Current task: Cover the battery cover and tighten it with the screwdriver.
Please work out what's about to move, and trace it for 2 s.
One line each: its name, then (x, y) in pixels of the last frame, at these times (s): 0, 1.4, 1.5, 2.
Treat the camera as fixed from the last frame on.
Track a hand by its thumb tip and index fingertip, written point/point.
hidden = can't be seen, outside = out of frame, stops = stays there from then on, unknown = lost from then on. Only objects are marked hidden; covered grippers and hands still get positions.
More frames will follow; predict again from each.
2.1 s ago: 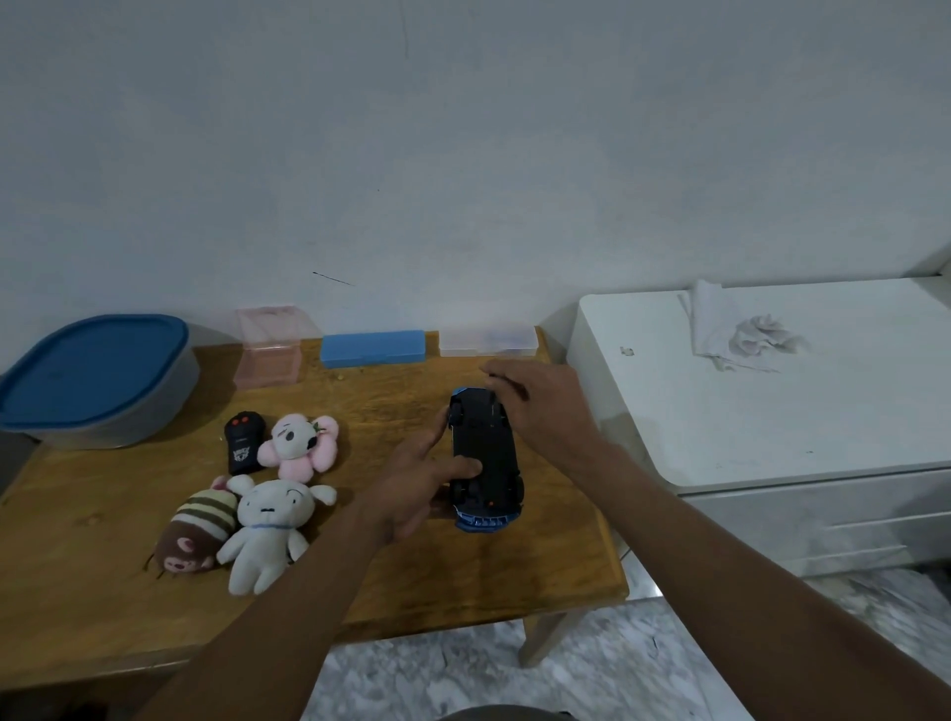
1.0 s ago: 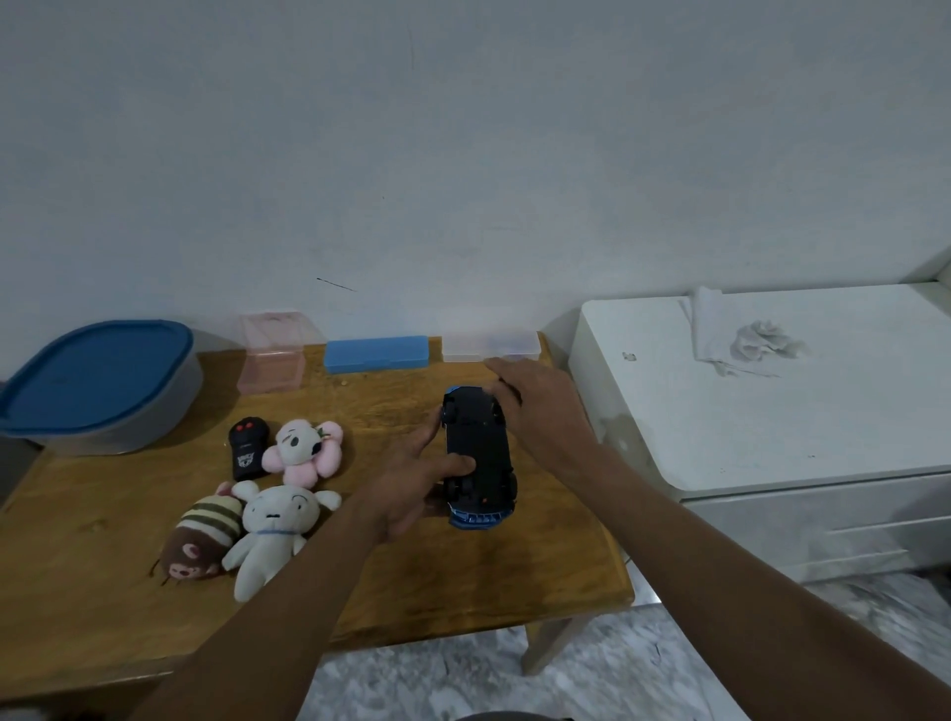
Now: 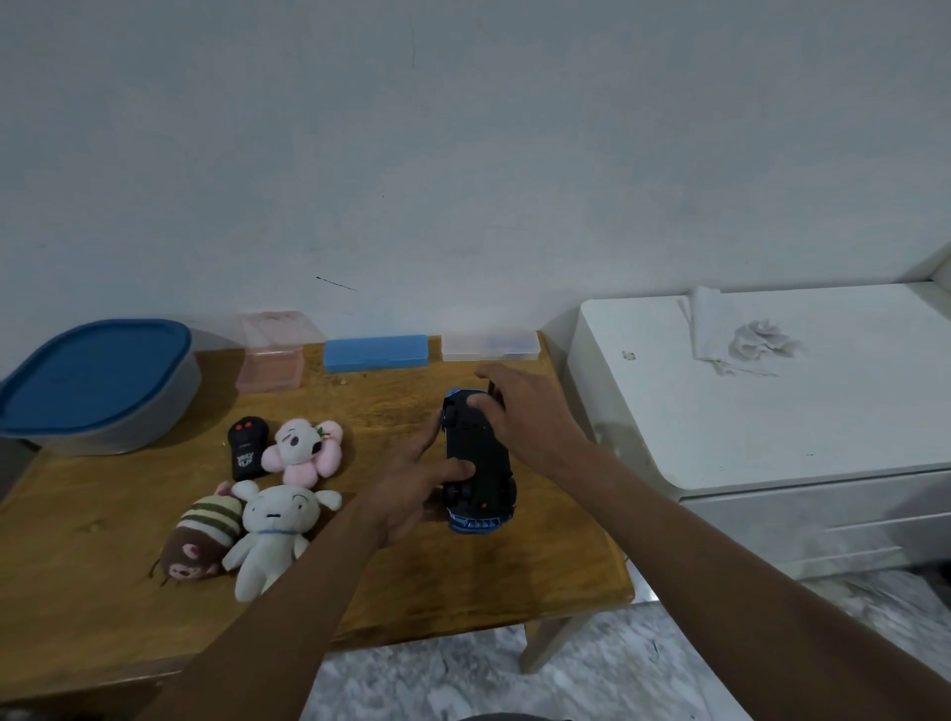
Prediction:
blue toy car: (478, 461) (471, 481) (474, 484) (474, 499)
small black screwdriver: (495, 394) (552, 385) (552, 390) (568, 416)
left hand: (474, 468)/(458, 405) (512, 481)/(484, 480) (509, 485)/(476, 482) (511, 514)/(438, 494)
right hand: (470, 390)/(474, 362) (528, 381)/(533, 357) (527, 386)/(532, 359) (547, 405)/(555, 374)

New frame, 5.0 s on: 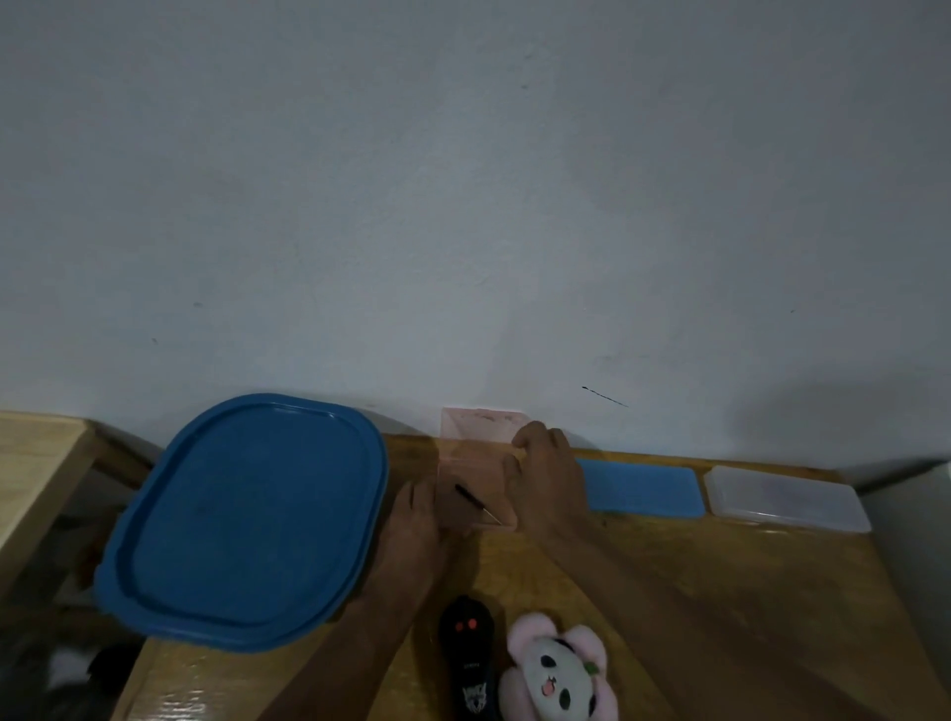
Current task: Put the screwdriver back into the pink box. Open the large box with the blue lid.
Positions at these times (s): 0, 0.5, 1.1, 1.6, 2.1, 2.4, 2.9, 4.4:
large blue lid: (245, 519) (245, 519) (245, 519) (245, 519) (245, 519) (245, 519) (245, 519) (276, 514)
left hand: (452, 513)/(436, 472) (447, 509)/(438, 469) (465, 504)/(452, 475) (446, 500)/(451, 489) (446, 496)/(448, 488) (464, 500)/(459, 488) (307, 583)/(259, 528) (220, 512)/(184, 474)
right hand: (509, 451)/(514, 440) (509, 448)/(512, 431) (508, 499)/(495, 476) (506, 490)/(503, 476) (500, 491)/(492, 487) (528, 507)/(515, 483) (434, 570)/(451, 530) (302, 518)/(389, 472)

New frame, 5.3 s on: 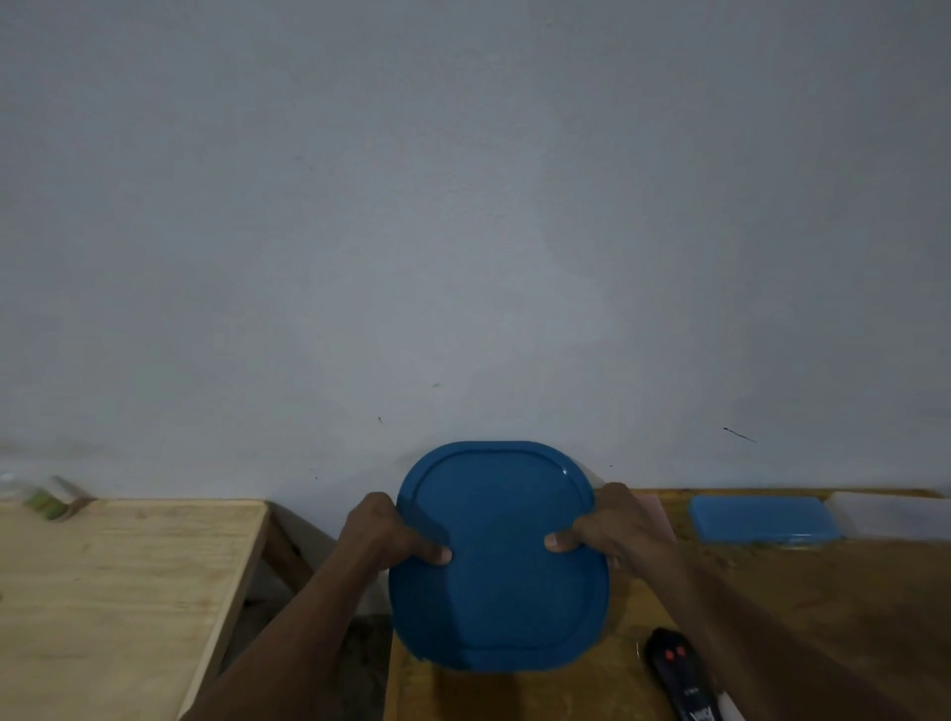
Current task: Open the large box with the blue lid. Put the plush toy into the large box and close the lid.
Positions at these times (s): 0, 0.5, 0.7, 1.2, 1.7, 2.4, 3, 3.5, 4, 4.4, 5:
large blue lid: (498, 555) (499, 555) (499, 567) (523, 717) outside outside outside stops
black remote control: (682, 679) (682, 679) (682, 679) (682, 679) (682, 679) (682, 679) (682, 679) (698, 694) (671, 643) (659, 592) (471, 534)
pink and white plush toy: (777, 706) (777, 706) (777, 706) (777, 706) (777, 706) (777, 706) (777, 706) (755, 701) (738, 656) (723, 608) (517, 532)
left hand: (456, 556)/(406, 529) (451, 558)/(404, 508) (447, 576)/(394, 520) outside/(400, 700) outside outside outside outside/(710, 651) outside/(701, 630) (720, 689)/(691, 574) (488, 608)/(486, 517)
right hand: (538, 553)/(573, 519) (558, 541)/(587, 521) (576, 559)/(605, 550) outside/(652, 708) outside outside outside outside/(756, 665) (767, 692)/(728, 620) (738, 637)/(715, 574) (531, 560)/(506, 504)

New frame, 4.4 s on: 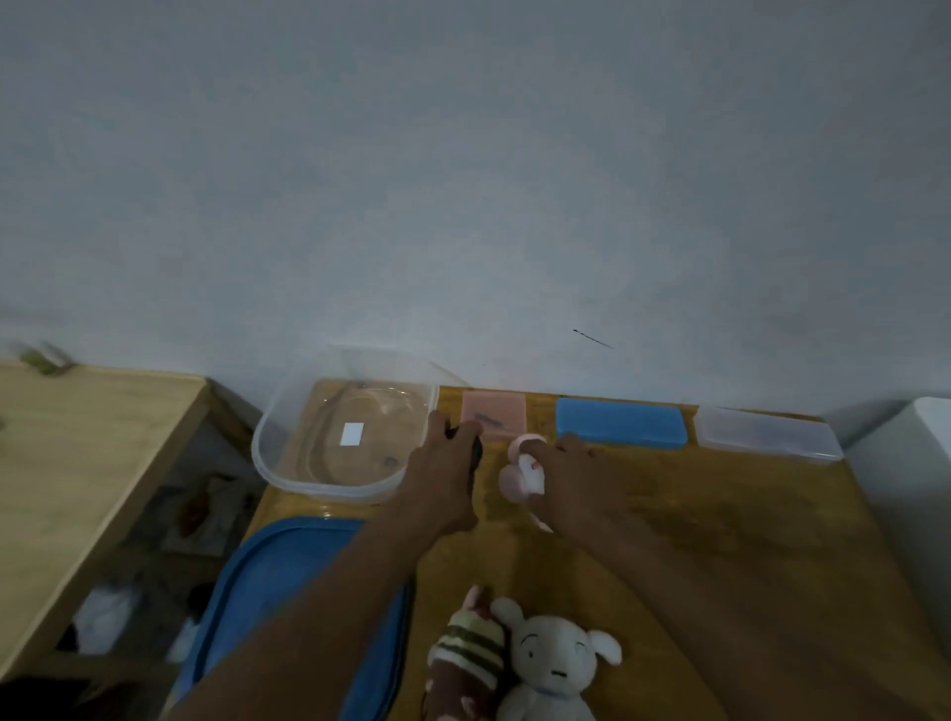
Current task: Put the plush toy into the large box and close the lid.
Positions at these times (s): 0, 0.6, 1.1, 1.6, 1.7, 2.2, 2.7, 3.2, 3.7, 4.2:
black remote control: (465, 452) (325, 397) (347, 395) (338, 402) stops
pink and white plush toy: (528, 474) (370, 401) (384, 410) stops
white plush dog: (553, 676) (553, 676) (553, 676) (553, 676) (553, 676) (535, 695) (542, 673) (414, 442) (362, 429) (376, 457)
brown striped plush toy: (467, 660) (467, 660) (467, 660) (467, 660) (467, 660) (475, 666) (473, 653) (316, 410) (315, 412) (329, 447)
left hand: (475, 517)/(478, 433) (316, 447)/(332, 382) (356, 432)/(361, 378) (334, 395)/(337, 361) (348, 417)/(349, 386) (476, 659)/(481, 585) (494, 672)/(491, 616) (322, 448)/(314, 373) (315, 423)/(317, 381) (317, 448)/(318, 400)
right hand: (519, 491)/(519, 443) (368, 420)/(357, 375) (377, 423)/(380, 388) (380, 402)/(386, 375) (399, 424)/(410, 397) (512, 655)/(534, 589) (519, 693)/(540, 610) (388, 454)/(410, 379) (337, 432)/(357, 375) (366, 444)/(375, 405)

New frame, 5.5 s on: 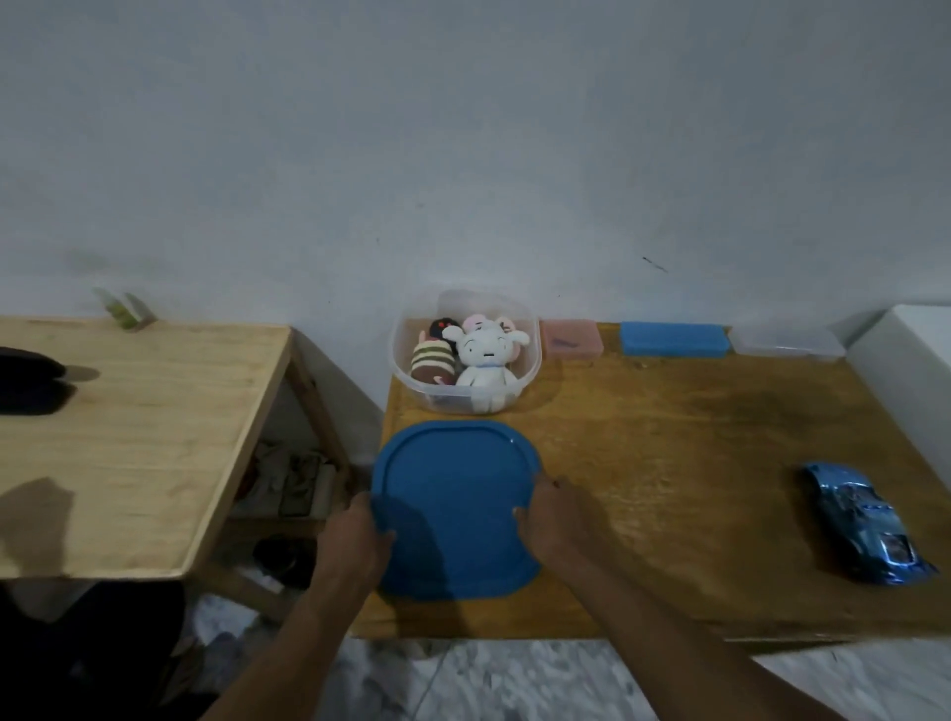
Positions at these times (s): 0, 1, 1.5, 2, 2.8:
large blue lid: (456, 510) (440, 420) (459, 360) (465, 352) (466, 356)
left hand: (394, 530)/(374, 497) (350, 444)/(343, 385) (386, 362)/(383, 327) (403, 350)/(398, 328) (402, 349)/(395, 334)
right hand: (516, 502)/(527, 490) (526, 424)/(518, 402) (533, 345)/(524, 334) (535, 336)/(530, 332) (531, 332)/(532, 336)

